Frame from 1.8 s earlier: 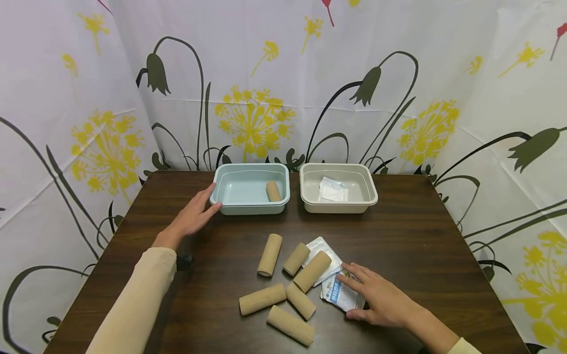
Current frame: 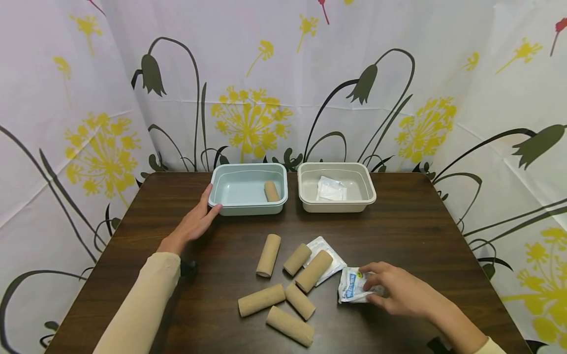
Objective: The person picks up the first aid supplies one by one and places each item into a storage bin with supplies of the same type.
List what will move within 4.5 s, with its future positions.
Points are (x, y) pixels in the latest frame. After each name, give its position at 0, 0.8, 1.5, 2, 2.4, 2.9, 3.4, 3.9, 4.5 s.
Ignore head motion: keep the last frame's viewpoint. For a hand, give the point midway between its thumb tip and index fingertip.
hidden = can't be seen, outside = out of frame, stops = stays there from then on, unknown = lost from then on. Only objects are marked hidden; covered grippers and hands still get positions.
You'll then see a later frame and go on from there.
white and blue printed gauze packet: (356, 285) (356, 218) (350, 180) (349, 184) (349, 190) (348, 192) (346, 194) (350, 193) (350, 193)
right hand: (353, 293) (354, 227) (344, 190) (340, 193) (338, 192) (336, 197) (332, 197) (340, 182) (328, 220)

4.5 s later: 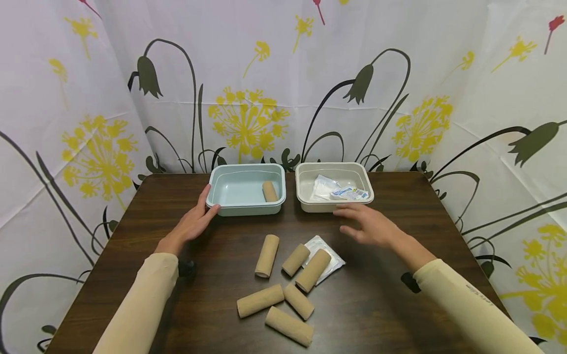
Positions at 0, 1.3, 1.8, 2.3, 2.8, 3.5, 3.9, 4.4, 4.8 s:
white gauze packet with blue edge: (324, 258) (321, 255) (319, 250) (328, 243) (336, 234) (336, 210) (334, 196) (325, 190) (323, 185)
right hand: (326, 220) (310, 256) (314, 253) (320, 245) (331, 237) (331, 215) (326, 200) (317, 192) (315, 187)

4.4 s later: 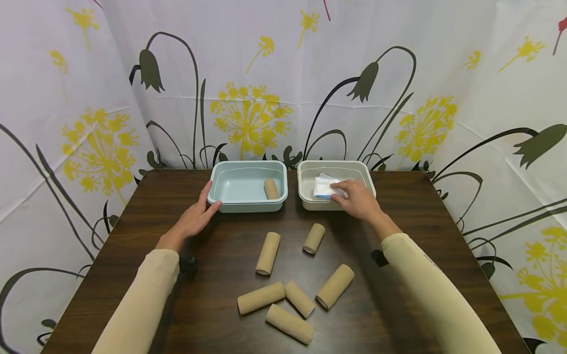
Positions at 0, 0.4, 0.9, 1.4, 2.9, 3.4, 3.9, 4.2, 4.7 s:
long tan bandage roll: (335, 286) (335, 286) (335, 286) (335, 286) (332, 289) (331, 288) (326, 270) (316, 250) (289, 217)
right hand: (319, 190) (317, 185) (314, 184) (318, 187) (324, 281) (323, 282) (317, 269) (307, 251) (282, 217)

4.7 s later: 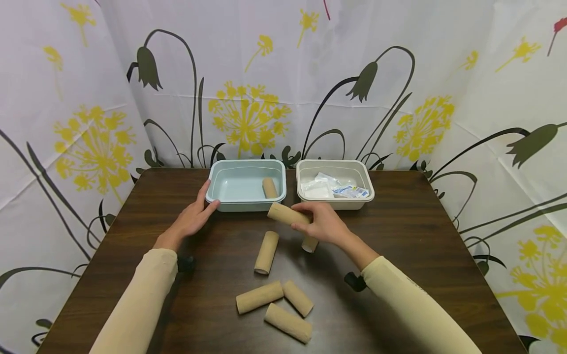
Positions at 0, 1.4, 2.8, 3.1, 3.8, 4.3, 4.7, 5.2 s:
long tan bandage roll: (289, 216) (255, 191) stops
right hand: (281, 216) (250, 190) (279, 197) (297, 208) (304, 231) stops

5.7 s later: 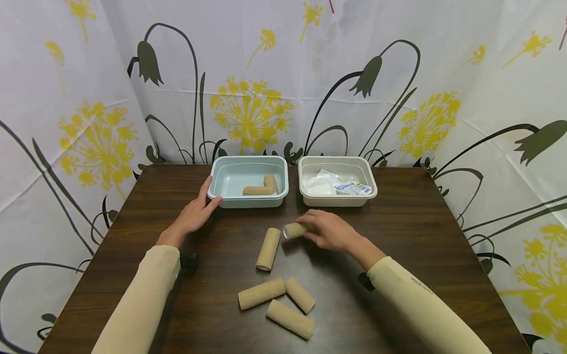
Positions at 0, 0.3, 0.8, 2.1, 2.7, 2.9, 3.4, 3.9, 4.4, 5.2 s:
short tan bandage roll: (296, 230) (276, 218) (254, 191) (235, 183) stops
long tan bandage roll: (268, 249) (268, 249) (268, 249) (268, 249) (268, 249) (268, 249) (268, 250) (270, 251) (271, 251) (274, 236)
right hand: (289, 227) (270, 216) (247, 191) (244, 197) (270, 221) (268, 228) (261, 237) (264, 239) (267, 240) (270, 232)

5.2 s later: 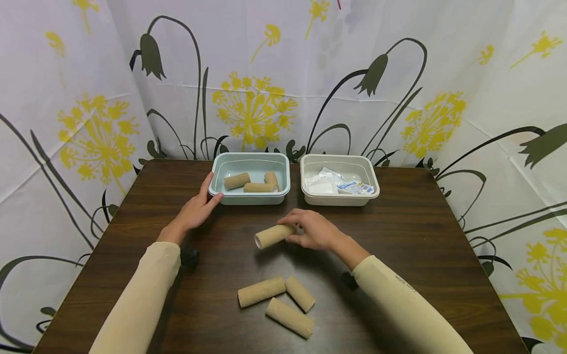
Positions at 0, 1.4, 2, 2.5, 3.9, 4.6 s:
long tan bandage roll: (275, 234) (241, 182) (237, 188) stops
right hand: (271, 230) (240, 182) (238, 192) (246, 206) (263, 283) (263, 283)

